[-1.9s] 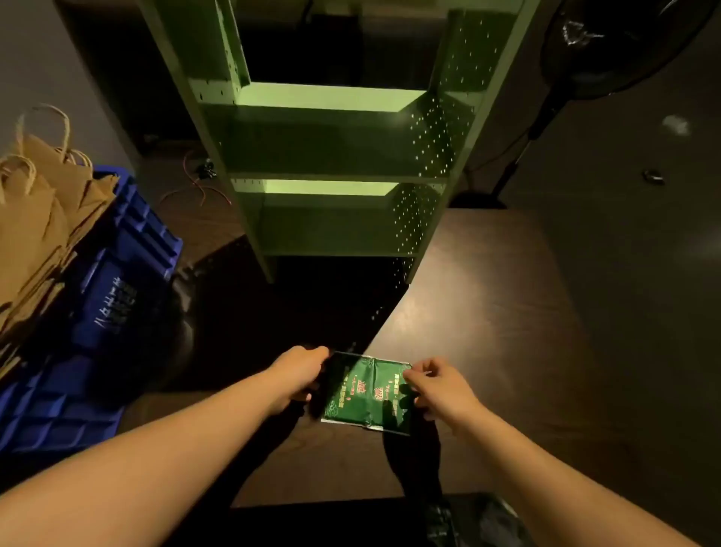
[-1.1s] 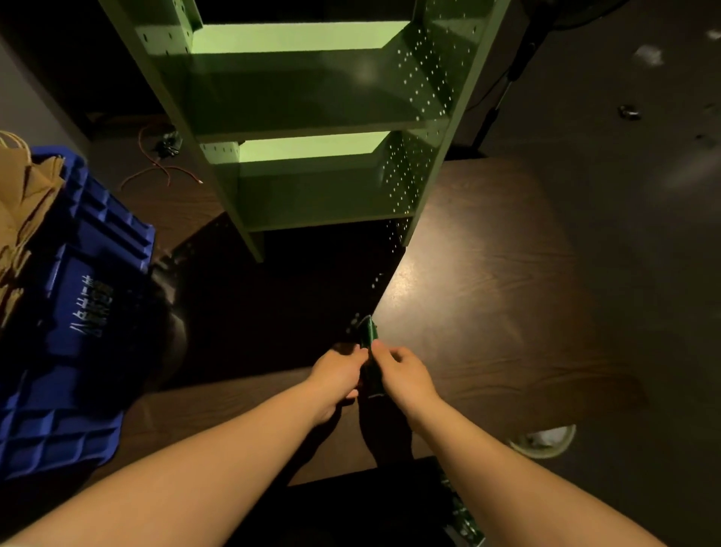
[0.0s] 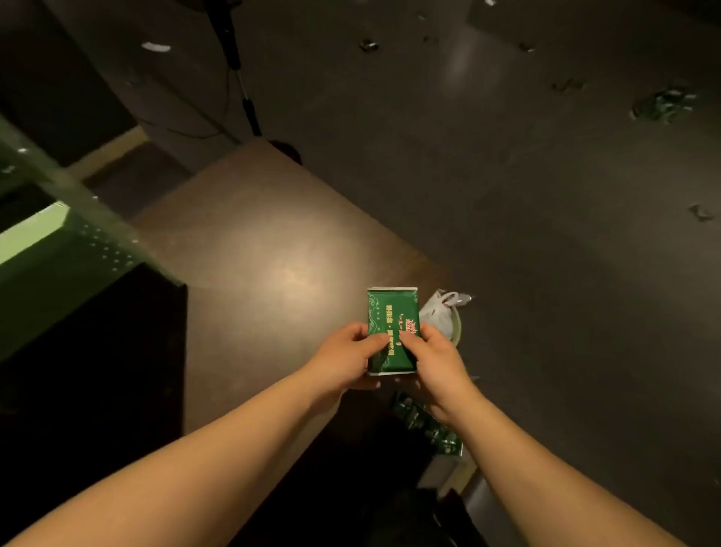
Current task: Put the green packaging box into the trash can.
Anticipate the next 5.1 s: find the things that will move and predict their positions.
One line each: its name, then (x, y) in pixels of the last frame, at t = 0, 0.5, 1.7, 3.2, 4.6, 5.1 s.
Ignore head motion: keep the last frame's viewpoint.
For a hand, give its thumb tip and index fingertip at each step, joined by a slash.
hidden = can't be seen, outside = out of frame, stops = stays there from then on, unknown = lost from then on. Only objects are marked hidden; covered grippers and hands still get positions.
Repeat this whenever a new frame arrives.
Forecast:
green packaging box: (393, 330) (453, 351) (380, 341) stops
green packets with white edges: hidden hidden (472, 381) (458, 408) hidden (455, 427)
left hand: (386, 334)/(387, 337) (467, 346)/(470, 347) (419, 353)/(426, 364) (421, 411)/(398, 386) (425, 426)/(419, 404) (422, 423)/(421, 421)
right hand: (399, 334)/(392, 327) (478, 360)/(475, 353) (437, 356)/(438, 355) (455, 408)/(463, 409) unknown

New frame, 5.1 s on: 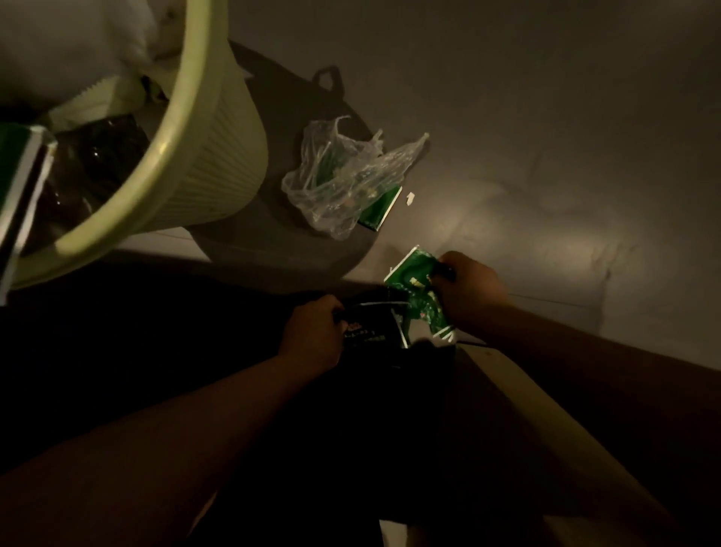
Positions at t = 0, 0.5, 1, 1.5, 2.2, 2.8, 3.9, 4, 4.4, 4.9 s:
bunch of green packets: (366, 327) (375, 232) (315, 153) (301, 196) hidden hidden hidden hidden hidden hidden
green packets with white edges: (419, 291) (460, 192) (368, 225) hidden hidden hidden hidden hidden hidden hidden
clear plastic bag: (347, 177) (347, 177) (319, 147) (342, 185) hidden outside outside outside outside (10, 98)
left hand: (341, 321)/(339, 314) (333, 241)/(332, 250) (327, 225)/(307, 224) (351, 253)/(337, 243) unknown
right hand: (435, 272)/(431, 271) (460, 184)/(458, 189) (350, 191)/(362, 169) (367, 266)/(367, 256) unknown

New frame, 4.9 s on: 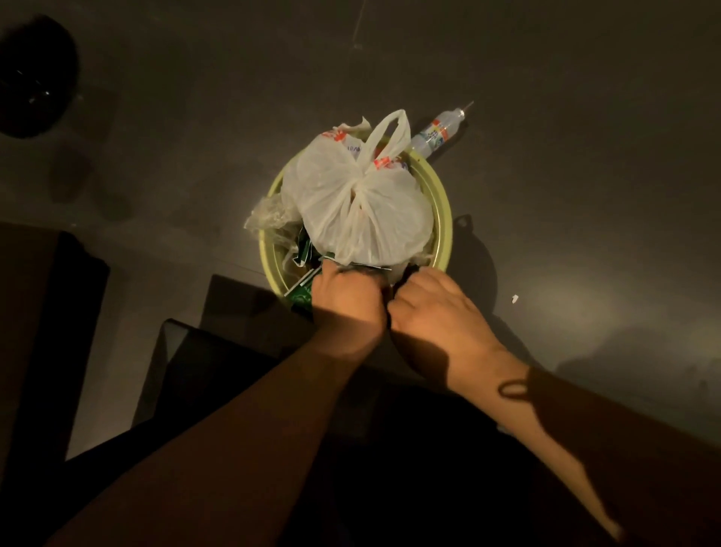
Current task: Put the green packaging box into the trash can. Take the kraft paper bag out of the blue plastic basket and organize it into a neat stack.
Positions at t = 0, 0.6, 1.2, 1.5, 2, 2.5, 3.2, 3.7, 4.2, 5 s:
bunch of green packets: (386, 295) (375, 318) hidden hidden hidden hidden hidden hidden hidden hidden
small plastic bottle with straw: (437, 132) (437, 132) (437, 132) (437, 132) (436, 132) (456, 192) (332, 197) (322, 283) (324, 297) (370, 301)
left hand: (371, 286)/(368, 294) (352, 316)/(350, 301) (405, 214)/(421, 198) (446, 40)/(461, 31) (397, 53)/(405, 50) (378, 32)/(389, 20) (252, 181)/(287, 194) (329, 284)/(341, 290) (303, 305)/(321, 315) unknown
right hand: (404, 322)/(406, 320) (412, 321)/(407, 309) (532, 212)/(508, 213) (498, 163)/(488, 157) (437, 157)/(430, 110) (454, 211)/(457, 176) (319, 211)/(339, 150) (340, 298)/(343, 266) (352, 312)/(339, 256) unknown

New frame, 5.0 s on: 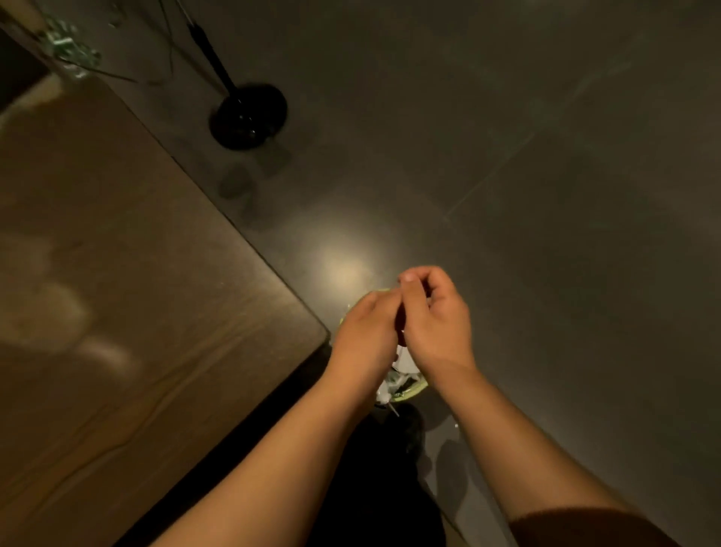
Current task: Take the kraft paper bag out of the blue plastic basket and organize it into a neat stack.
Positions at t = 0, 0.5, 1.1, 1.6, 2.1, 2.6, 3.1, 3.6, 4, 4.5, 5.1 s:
left hand: (401, 288)/(418, 310) outside unknown
right hand: (405, 273)/(399, 284) outside unknown

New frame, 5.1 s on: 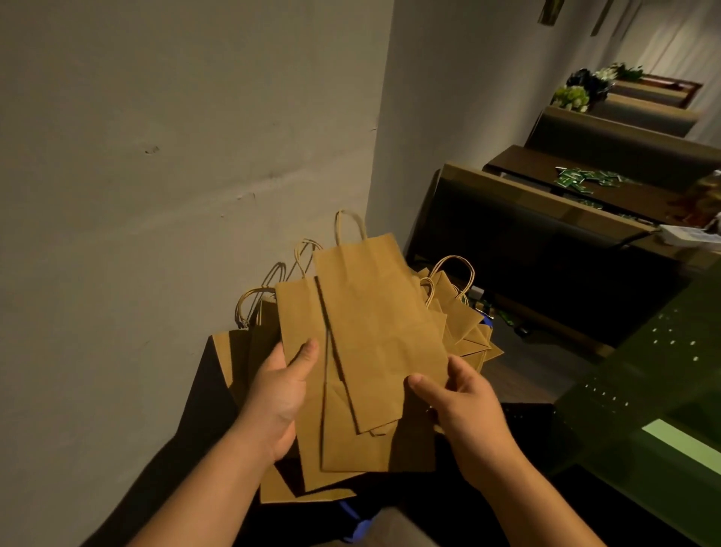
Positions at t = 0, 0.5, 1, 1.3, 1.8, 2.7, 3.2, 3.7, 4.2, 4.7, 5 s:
kraft paper bag: (377, 330) (394, 327) (434, 284) (378, 307) (373, 360) (314, 402) (297, 403) (284, 402) (308, 396) (285, 404) hidden
stack of kraft paper bags: (344, 400) (356, 413) (364, 388) (352, 399) (329, 417) (312, 406) (291, 406) (280, 408) (302, 402) (284, 411) (313, 394)
few kraft paper bags: hidden hidden hidden hidden (422, 331) (405, 344) (421, 321) (471, 310) (430, 298) (351, 349) (334, 368)
left hand: (320, 336)/(307, 323) (332, 329)/(322, 312) (327, 344)/(327, 338) (316, 350)/(308, 317) (320, 333)/(298, 321) (300, 369)/(295, 350) (285, 366)/(270, 333) (274, 371)/(290, 346) (290, 348)/(304, 324) (309, 348)/(266, 294) (292, 341)/(286, 323)
right hand: (410, 370)/(417, 349) (419, 358)/(423, 340) (457, 357)/(457, 307) (452, 355)/(453, 336) (419, 385)/(414, 383) (375, 369)/(447, 335) (443, 331)/(448, 339) (503, 305)/(497, 302) (467, 288)/(456, 283) (390, 344)/(383, 340) (367, 382)/(362, 370)

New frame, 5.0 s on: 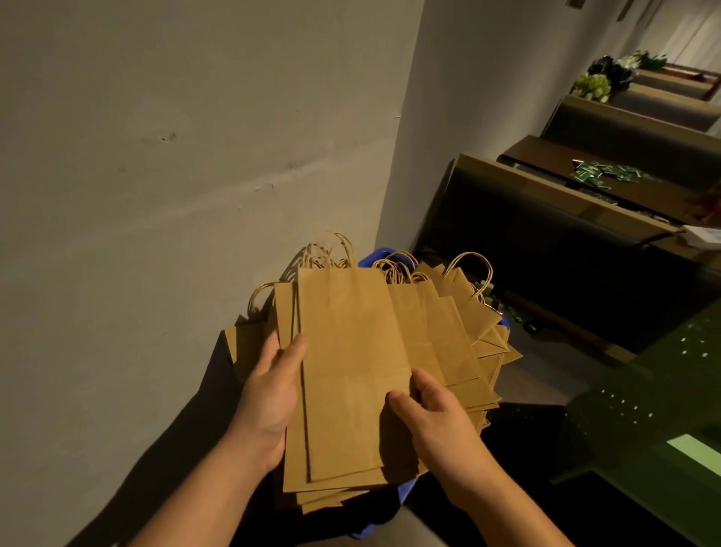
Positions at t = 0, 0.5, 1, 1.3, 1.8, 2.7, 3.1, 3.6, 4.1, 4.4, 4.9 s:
stack of kraft paper bags: (332, 400) (371, 426) (332, 438) (315, 415) (301, 416) (324, 418) (321, 431) (320, 442) (318, 444) (370, 427) (382, 425)
few kraft paper bags: (355, 374) (378, 424) (340, 437) (320, 411) (304, 411) (326, 416) (321, 439) (320, 471) hidden hidden hidden
pair of kraft paper bags: (422, 327) (422, 327) (422, 327) (412, 349) (410, 348) (493, 308) (444, 412) (450, 404) (450, 414) (416, 416) (417, 418)
left hand: (311, 343)/(304, 323) (366, 372)/(309, 349) (321, 396)/(307, 368) (304, 374)/(294, 354) (291, 375)/(284, 357) (317, 378)/(305, 354) (329, 342)/(322, 338) (343, 386)/(325, 357) (319, 426)/(329, 363) (372, 352)/(330, 340) (406, 376)/(341, 354)
right hand: (387, 389)/(382, 376) (392, 379)/(399, 370) (429, 340)/(444, 342) (374, 363)/(435, 344) (407, 340)/(432, 335) (506, 291)/(508, 283) (434, 353)/(423, 361) (461, 347)/(456, 364) (436, 336)/(427, 349) (416, 338)/(419, 326) (397, 361)/(397, 357)

